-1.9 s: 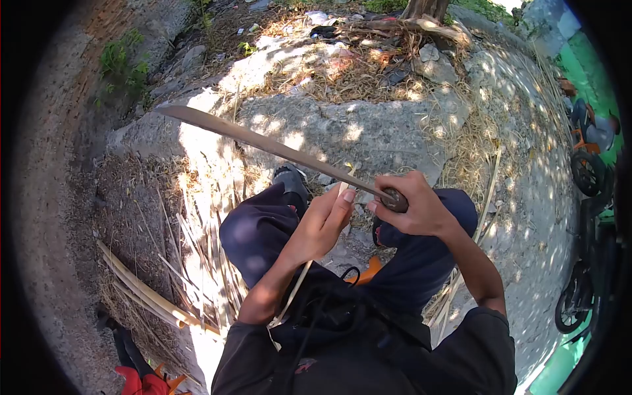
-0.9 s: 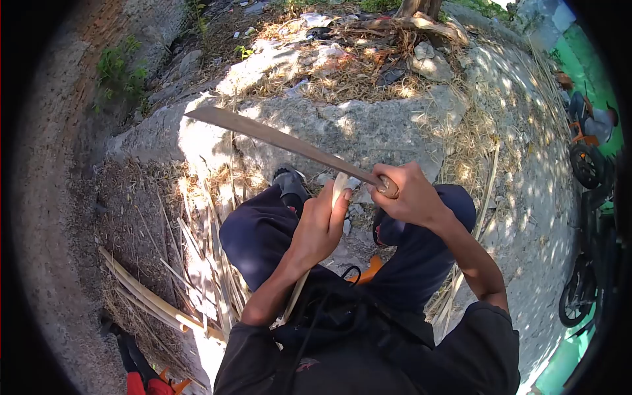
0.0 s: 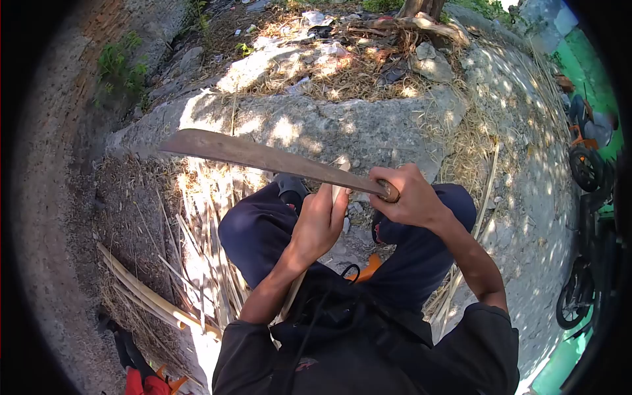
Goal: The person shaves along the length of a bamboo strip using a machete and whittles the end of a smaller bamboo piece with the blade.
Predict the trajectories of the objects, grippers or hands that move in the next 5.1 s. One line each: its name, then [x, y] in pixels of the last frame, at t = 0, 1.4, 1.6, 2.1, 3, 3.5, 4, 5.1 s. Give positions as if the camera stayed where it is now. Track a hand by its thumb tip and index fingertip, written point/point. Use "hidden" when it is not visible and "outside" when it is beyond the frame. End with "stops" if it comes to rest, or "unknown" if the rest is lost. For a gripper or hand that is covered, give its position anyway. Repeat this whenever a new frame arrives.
machete with wooden handle: [281, 163] [313, 140] [322, 123] [303, 128] [276, 159] [265, 173] [263, 163] [291, 185]
long pale bamboo strip: [301, 275] [304, 271] [302, 263] [307, 255] [277, 261] [268, 267] [260, 260] [297, 260]
left hand: [348, 193]/[342, 191] [347, 192]/[333, 188] [341, 182]/[343, 196] [336, 174]/[348, 205] [321, 192]/[325, 196] [304, 192]/[304, 195] [272, 185]/[312, 196] [362, 219]/[361, 193]
right hand: [369, 201]/[373, 191] [375, 192]/[382, 185] [377, 186]/[389, 182] [377, 187]/[380, 192] [343, 191]/[353, 194] [327, 193]/[338, 186] [333, 195]/[344, 178] [374, 214]/[384, 188]

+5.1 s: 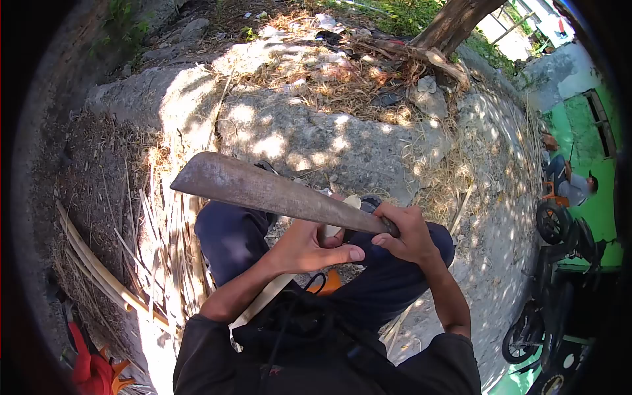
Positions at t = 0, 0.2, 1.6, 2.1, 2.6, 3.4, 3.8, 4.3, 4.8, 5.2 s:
machete with wooden handle: [286, 198] [281, 201] [279, 195] [277, 195] [275, 196] [282, 175] [281, 183] [291, 163] [287, 172] [286, 177]
left hand: [360, 250]/[360, 222] [366, 250]/[361, 222] [356, 233]/[351, 220] [356, 233]/[351, 219] [358, 233]/[351, 217] [355, 224]/[352, 217] [360, 229]/[357, 215] [353, 218]/[349, 212] [363, 225]/[352, 206] [354, 223]/[346, 215]
right hand: [370, 246]/[378, 219] [366, 247]/[376, 218] [357, 236]/[369, 215] [357, 237]/[370, 215] [356, 237]/[371, 216] [359, 228]/[370, 212] [357, 232]/[370, 214] [358, 220]/[376, 206] [362, 225]/[372, 213] [362, 227]/[372, 213]

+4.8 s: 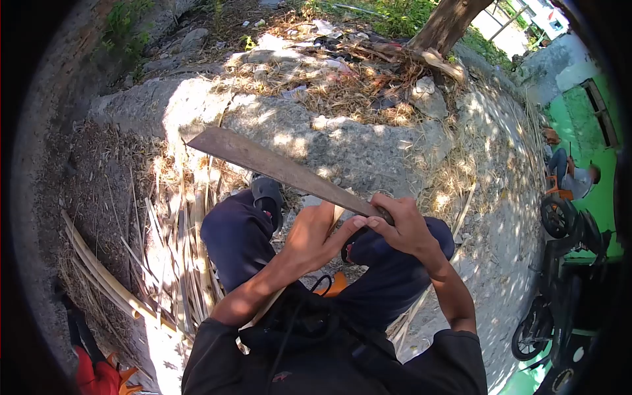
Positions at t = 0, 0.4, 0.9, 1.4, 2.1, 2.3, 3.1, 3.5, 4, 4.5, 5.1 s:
machete with wooden handle: [289, 174] [289, 179] [290, 188] [304, 155] [292, 191] [290, 194] [375, 112] [399, 120] [405, 121] [316, 164] [289, 212]
long pale bamboo strip: [287, 282] [286, 282] [289, 282] [290, 280] [290, 280] [291, 282] [289, 274] [299, 289] [337, 280] [316, 282] [307, 290]
left hand: [364, 222]/[353, 205] [355, 221]/[348, 214] [356, 218]/[351, 212] [363, 212]/[354, 204] [365, 223]/[356, 213] [361, 223]/[353, 213] [350, 211]/[336, 210] [371, 234]/[363, 235] [376, 228]/[377, 253] [367, 222]/[369, 224] [371, 246]/[369, 224]
right hand: [363, 223]/[373, 211] [364, 225]/[373, 211] [365, 226]/[377, 214] [369, 214]/[380, 205] [369, 226]/[379, 215] [367, 228]/[378, 217] [401, 189]/[394, 207] [391, 206]/[386, 204] [398, 220]/[394, 219] [385, 233]/[391, 222] [373, 250]/[384, 226]

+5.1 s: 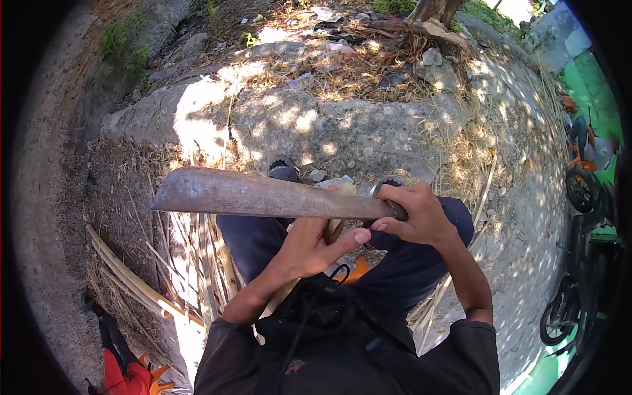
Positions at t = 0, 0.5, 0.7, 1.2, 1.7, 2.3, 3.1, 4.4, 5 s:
machete with wooden handle: [279, 198] [282, 198] [284, 195] [285, 181] [282, 199] [288, 177] [290, 177] [345, 102] [360, 81]
long pale bamboo strip: [297, 277] [298, 279] [299, 277] [299, 275] [299, 277] [301, 273] [304, 275] [311, 280] [309, 279]
left hand: [363, 229]/[363, 205] [367, 221]/[359, 209] [361, 216]/[353, 206] [363, 208]/[354, 198] [364, 221]/[356, 208] [364, 206]/[361, 199] [363, 204]/[358, 199] [358, 212]/[365, 233] [347, 218]/[357, 230]
right hand: [370, 233]/[384, 206] [367, 230]/[385, 204] [364, 226]/[385, 200] [367, 218]/[387, 199] [367, 228]/[386, 205] [369, 216]/[390, 197] [363, 213]/[384, 200] [372, 205]/[371, 201] [372, 191]/[378, 186]

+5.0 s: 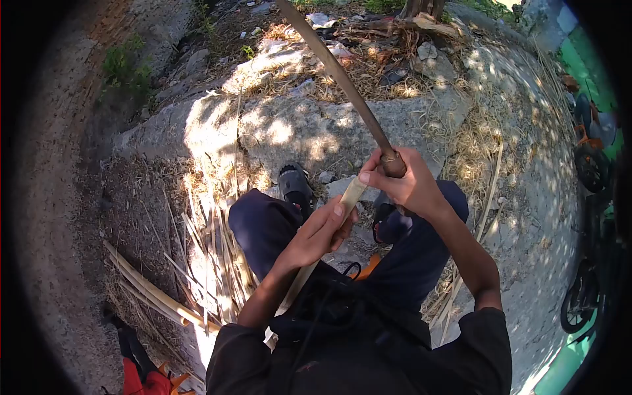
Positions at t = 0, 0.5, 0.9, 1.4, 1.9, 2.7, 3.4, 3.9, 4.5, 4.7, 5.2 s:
machete with wooden handle: [342, 79] [355, 84] [288, 164] [285, 176] [308, 125] [447, 144] [434, 164] [430, 149] [421, 125] [407, 120] [376, 131]
long pale bamboo strip: [311, 265] [311, 271] [304, 277] [300, 275] [270, 251] [186, 243] [236, 291] [271, 318] [230, 235] [242, 188] [258, 161]
left hand: [344, 205]/[356, 217] [351, 218]/[354, 223] [341, 198]/[346, 209] [334, 198]/[336, 218] [328, 181]/[323, 194] [257, 145]/[243, 152] [271, 347]/[290, 322] [280, 332]/[293, 315] [251, 253]/[238, 232] [277, 141]/[266, 137] [322, 131]/[313, 123]
right hand: [364, 177]/[370, 173] [387, 165]/[385, 181] [371, 204]/[383, 193] [361, 217]/[376, 197] [377, 214]/[374, 205] [423, 210]/[422, 202] [411, 225]/[422, 226] [407, 213]/[420, 215] [400, 188]/[412, 191] [397, 178]/[404, 180] [374, 167]/[380, 160]

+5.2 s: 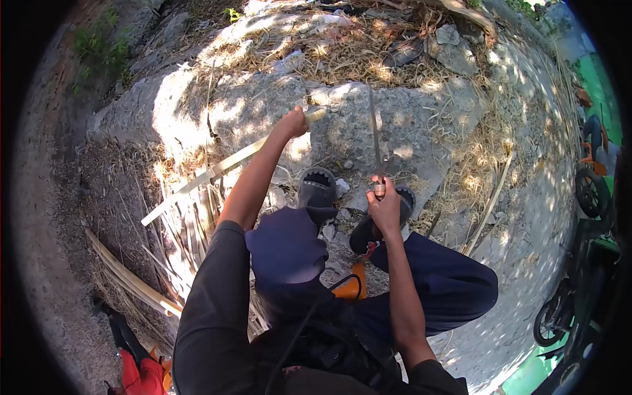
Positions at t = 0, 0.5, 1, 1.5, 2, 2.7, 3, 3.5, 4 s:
machete with wooden handle: [376, 141] [332, 129] stops
long pale bamboo strip: [227, 163] [227, 158] [221, 136] [234, 130] [229, 130] [223, 117] [226, 131] stops
left hand: [307, 126]/[296, 113] [306, 117]/[295, 103] [302, 117]/[296, 108] [301, 118]/[289, 117] [297, 115]/[282, 120] [294, 98]/[278, 105] [296, 114]/[282, 118] [295, 113]/[284, 117] [295, 113]/[280, 119]
right hand: [369, 190]/[377, 179] [333, 152]/[341, 142] [333, 147]/[335, 144] [331, 151]/[335, 154] [332, 147]/[336, 151] [326, 135]/[331, 142] [326, 142]/[331, 149] [323, 147]/[335, 139] [325, 143]/[329, 151]

